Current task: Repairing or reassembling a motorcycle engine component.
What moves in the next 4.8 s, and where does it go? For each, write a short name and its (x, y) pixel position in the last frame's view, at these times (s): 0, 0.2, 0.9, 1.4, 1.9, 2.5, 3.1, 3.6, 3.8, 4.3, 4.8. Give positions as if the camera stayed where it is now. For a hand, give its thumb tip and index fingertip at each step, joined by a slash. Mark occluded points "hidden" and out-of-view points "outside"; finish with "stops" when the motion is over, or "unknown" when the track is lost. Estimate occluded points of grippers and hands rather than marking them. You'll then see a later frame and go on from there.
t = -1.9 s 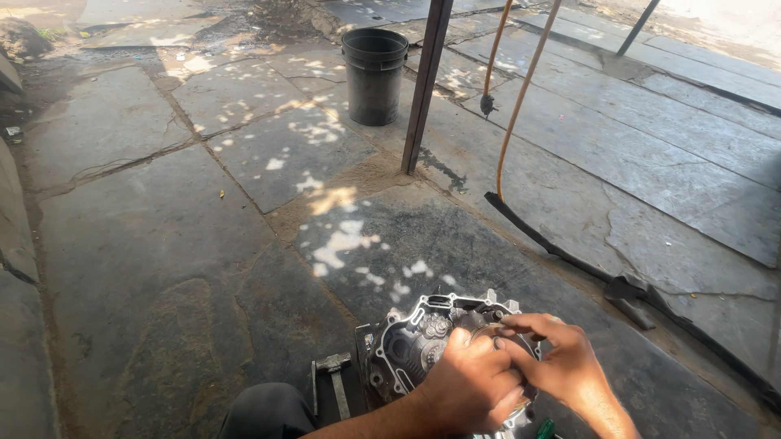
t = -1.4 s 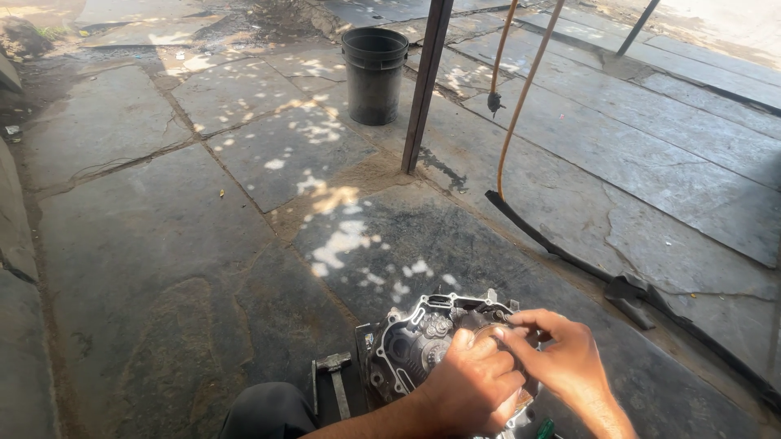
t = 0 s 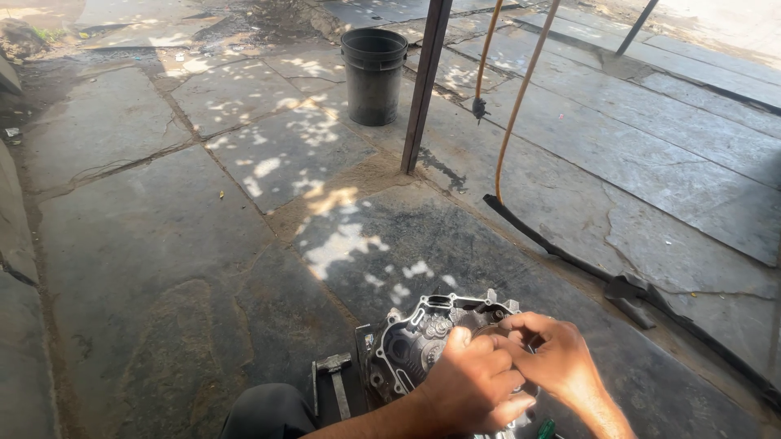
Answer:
left hand: (523, 400)/(507, 387) (520, 398)/(505, 388) (522, 397)/(506, 387) (519, 393)/(498, 391) (521, 396)/(501, 390) (506, 392)/(509, 389) (513, 395)/(503, 388) (519, 400)/(506, 392) (517, 400)/(503, 396) (513, 398)/(504, 394) (497, 371)/(497, 365)
right hand: (499, 341)/(505, 329) (502, 347)/(499, 334) (502, 347)/(501, 333) (502, 345)/(503, 343) (497, 340)/(510, 346) (501, 347)/(503, 341) (498, 344)/(506, 345) (500, 344)/(506, 345) (505, 350)/(503, 344) (505, 348)/(505, 346) (514, 376)/(534, 378)

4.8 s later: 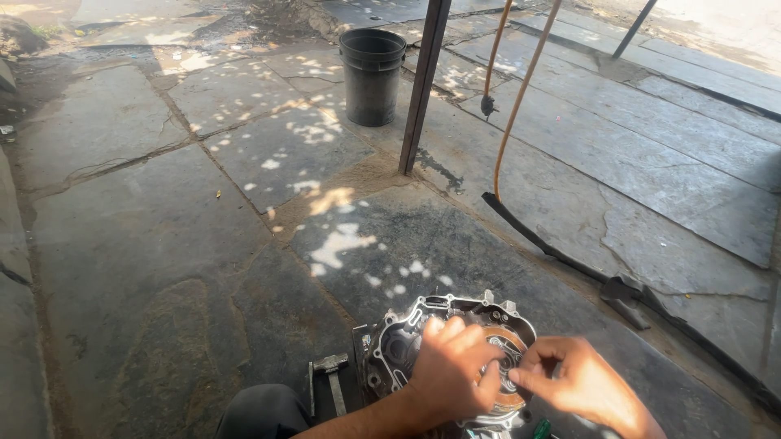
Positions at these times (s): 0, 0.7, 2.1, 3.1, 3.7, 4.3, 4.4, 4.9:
left hand: (493, 367)/(494, 362) (481, 370)/(476, 366) (490, 374)/(475, 364) (483, 373)/(472, 364) (482, 373)/(479, 363) (485, 373)/(477, 366) stops
right hand: (510, 373)/(531, 375) (505, 383)/(513, 372) (507, 390)/(504, 373) (507, 394)/(501, 366) (513, 390)/(504, 374) (513, 358)/(515, 350) (515, 360)/(514, 351) (518, 367)/(513, 349)

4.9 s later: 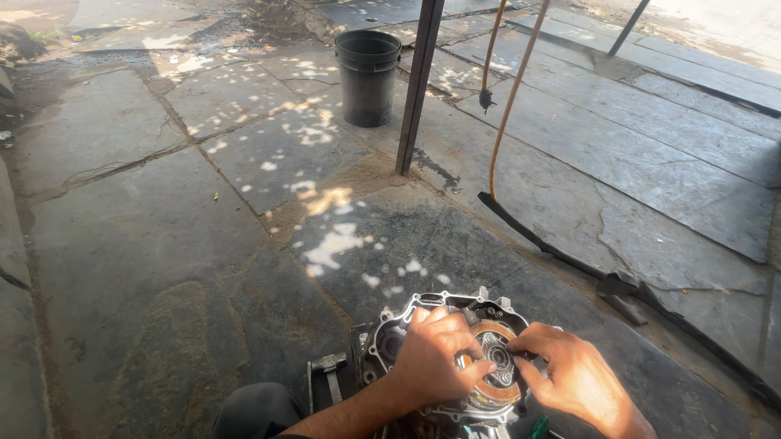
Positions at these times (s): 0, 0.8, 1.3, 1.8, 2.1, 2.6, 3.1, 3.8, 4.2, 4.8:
left hand: (488, 372)/(472, 361) (486, 353)/(486, 341) (480, 352)/(489, 340) (480, 353)/(487, 342) (487, 342)/(497, 327) (497, 344)/(503, 330) (476, 355)/(484, 337) (462, 368)/(473, 351) (461, 375)/(468, 359) (461, 376)/(470, 360)
right hand: (518, 363)/(512, 345) (516, 359)/(521, 347) (515, 357)/(521, 345) (518, 360)/(520, 347) (518, 359)/(519, 344) (509, 349)/(518, 340) (503, 343)/(517, 348) (508, 337)/(507, 325) (501, 337)/(505, 320) (501, 343)/(500, 326)

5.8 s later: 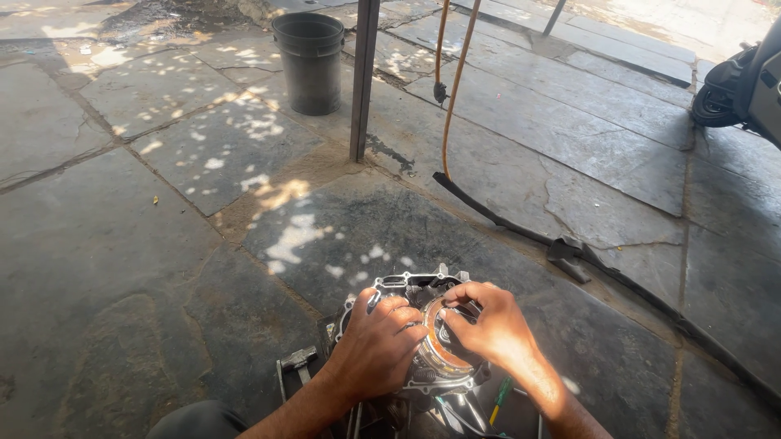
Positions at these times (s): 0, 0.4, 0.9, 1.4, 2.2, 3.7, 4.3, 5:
right hand: (448, 314)/(450, 299) (452, 311)/(452, 296) (452, 315)/(444, 303) (449, 313)/(451, 300) (454, 315)/(450, 300) (474, 327)/(469, 310) stops

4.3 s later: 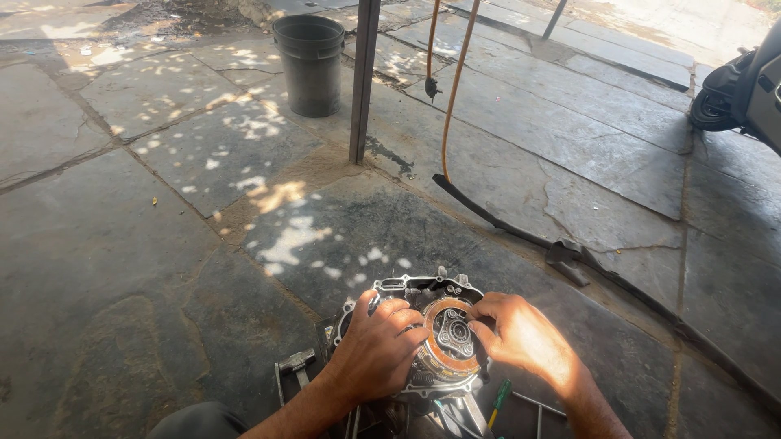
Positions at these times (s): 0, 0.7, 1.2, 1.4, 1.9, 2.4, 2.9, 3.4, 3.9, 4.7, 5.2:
left hand: (412, 347)/(425, 332) (424, 355)/(431, 339) (429, 364)/(436, 348) (428, 363)/(432, 350) (427, 361)/(436, 351) (430, 362)/(442, 347) (446, 346)/(445, 341) (444, 348)/(444, 333) (441, 350)/(440, 338) stops

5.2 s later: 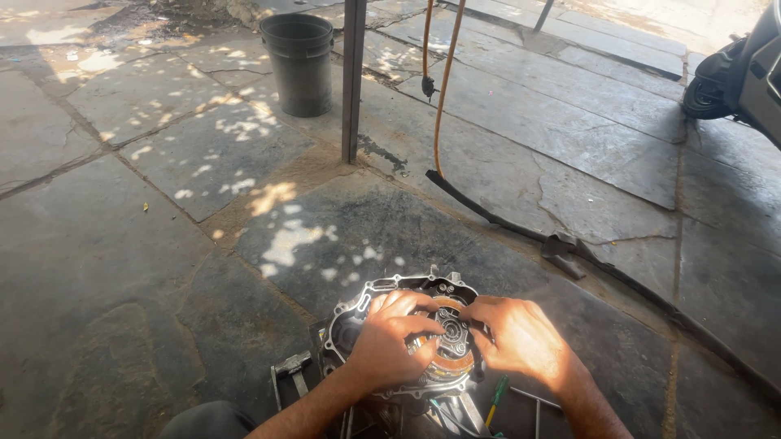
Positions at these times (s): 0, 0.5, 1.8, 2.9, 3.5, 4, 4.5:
right hand: (473, 332)/(466, 314) (475, 330)/(469, 315) (459, 328)/(473, 325) (469, 341)/(479, 328) (467, 357)/(473, 345) stops

